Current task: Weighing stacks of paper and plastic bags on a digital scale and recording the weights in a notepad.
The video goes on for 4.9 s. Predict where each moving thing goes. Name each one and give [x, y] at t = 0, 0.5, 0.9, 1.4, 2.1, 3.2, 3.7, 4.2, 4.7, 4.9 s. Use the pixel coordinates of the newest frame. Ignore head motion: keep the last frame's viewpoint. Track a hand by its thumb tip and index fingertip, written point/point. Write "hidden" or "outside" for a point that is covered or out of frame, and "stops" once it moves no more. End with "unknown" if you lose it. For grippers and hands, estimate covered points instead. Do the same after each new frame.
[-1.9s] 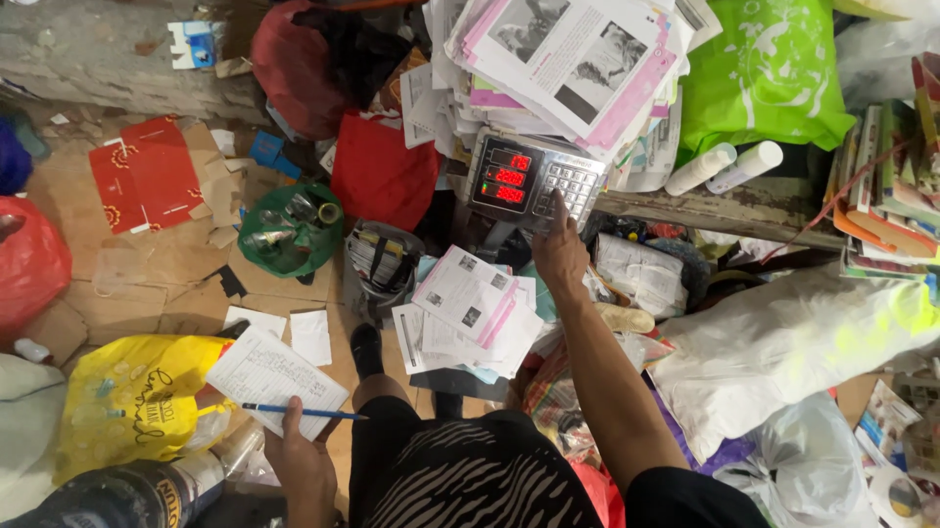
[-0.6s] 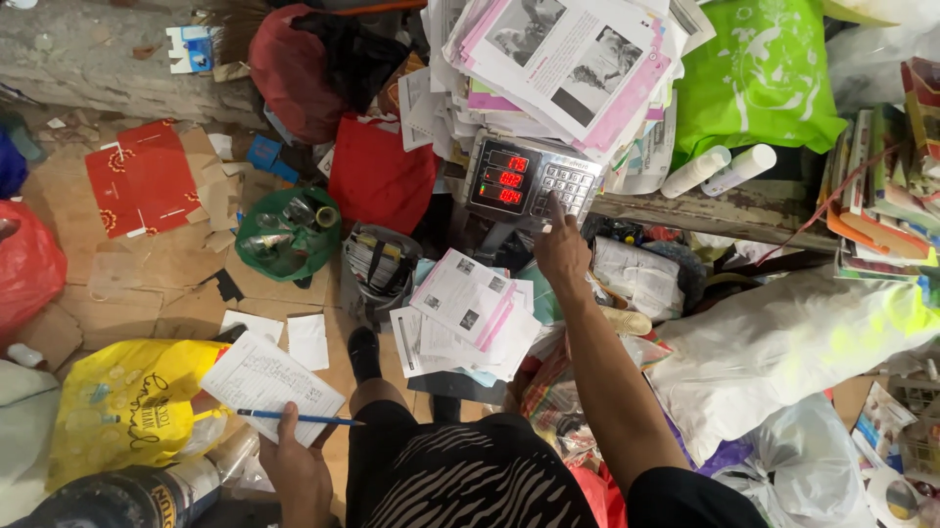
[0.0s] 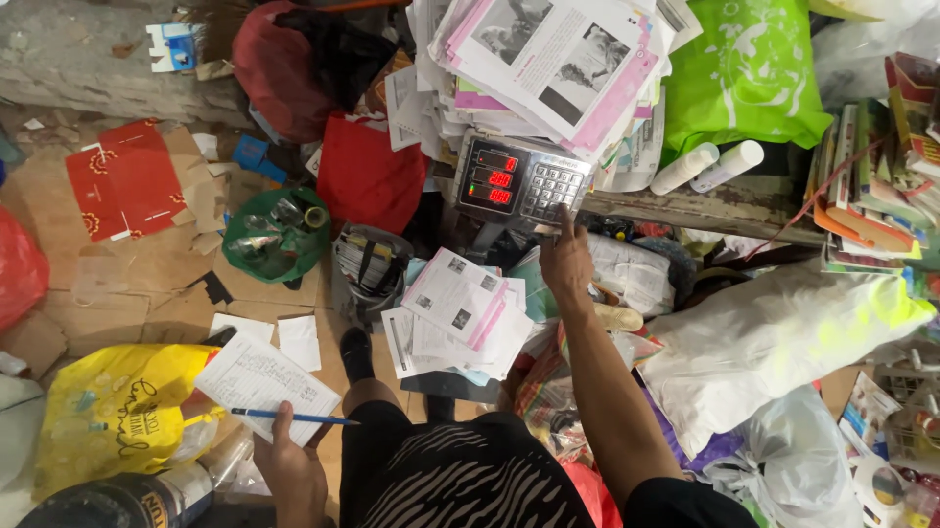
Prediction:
white notepad: [267, 387] [269, 387] [271, 387] [271, 396] [294, 396] [453, 336] [453, 340] [450, 343] [438, 365] [419, 363]
blue pen: [294, 417] [295, 417] [296, 416] [298, 426] [308, 427] [469, 344] [466, 351] [465, 353] [453, 375] [426, 381]
stack of papers with pink-edged top sheet: [458, 312] [458, 312] [458, 312] [458, 312] [458, 312] [466, 300] [471, 303] [466, 300] [469, 334] [462, 362]
left hand: [283, 406]/[274, 393] [285, 407]/[276, 393] [286, 411]/[276, 397] [287, 415]/[279, 401] [306, 412]/[304, 406] [463, 339]/[465, 339] [460, 344]/[460, 343] [461, 348]/[462, 347] [452, 369]/[450, 370] [436, 376]/[436, 371]
right hand: [550, 239]/[564, 203] [550, 235]/[568, 199] [559, 211]/[577, 173] [529, 232]/[544, 196] [508, 416]/[515, 405] [463, 282]/[457, 242] [477, 289]/[465, 263] [473, 286]/[463, 266] [482, 326]/[475, 308] [488, 363]/[493, 341]

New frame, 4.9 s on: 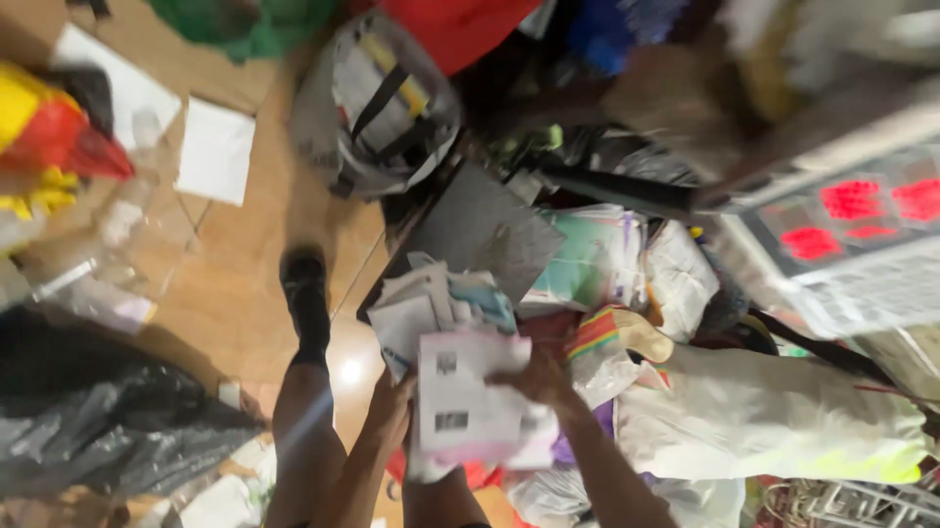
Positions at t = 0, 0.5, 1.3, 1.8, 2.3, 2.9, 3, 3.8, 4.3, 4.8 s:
white notepad: [402, 331] [601, 502] hidden [293, 419] [334, 465] [238, 440] [205, 442] outside [559, 521] [476, 435]
blue pen: [402, 362] outside hidden [333, 499] outside outside outside outside outside [444, 511]
stack of papers with pink-edged top sheet: [470, 381] outside outside outside stops
left hand: [420, 369]/[420, 351] outside/[568, 510] unknown
right hand: [495, 385]/[511, 350] outside outside outside [847, 341]/[933, 299] [667, 331]/[713, 305] [577, 334]/[602, 311] [485, 437]/[501, 410] [681, 401]/[675, 385] outside

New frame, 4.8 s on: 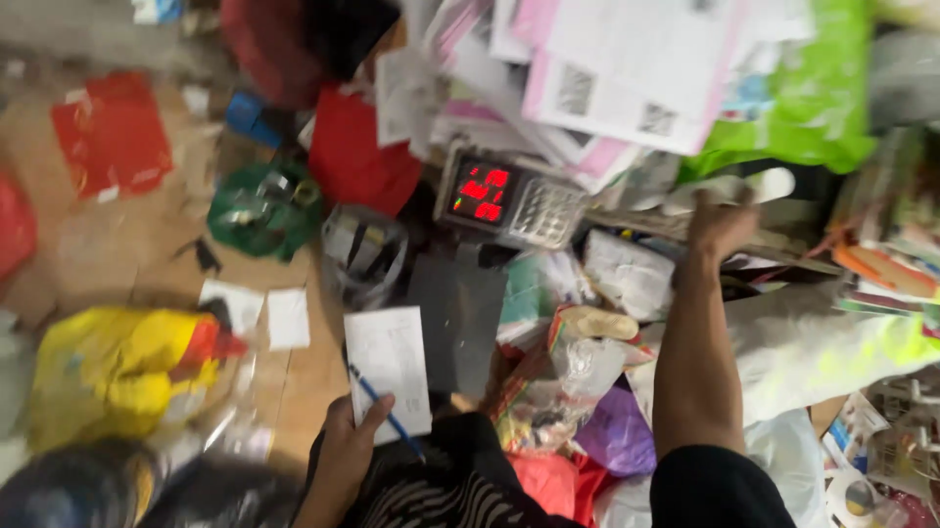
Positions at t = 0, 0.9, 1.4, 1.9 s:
white notepad: [388, 373] [339, 415] [344, 397] [380, 368]
blue pen: [386, 412] [346, 448] [347, 430] [386, 408]
white plastic bottle: [702, 195] [449, 308] [454, 333] [454, 333]
left hand: [386, 401]/[386, 408] [344, 438]/[349, 435] [348, 419]/[342, 403] [380, 397]/[385, 383]
right hand: [696, 192]/[738, 184] [445, 321]/[454, 301] [457, 349]/[463, 328] [524, 293]/[548, 249]

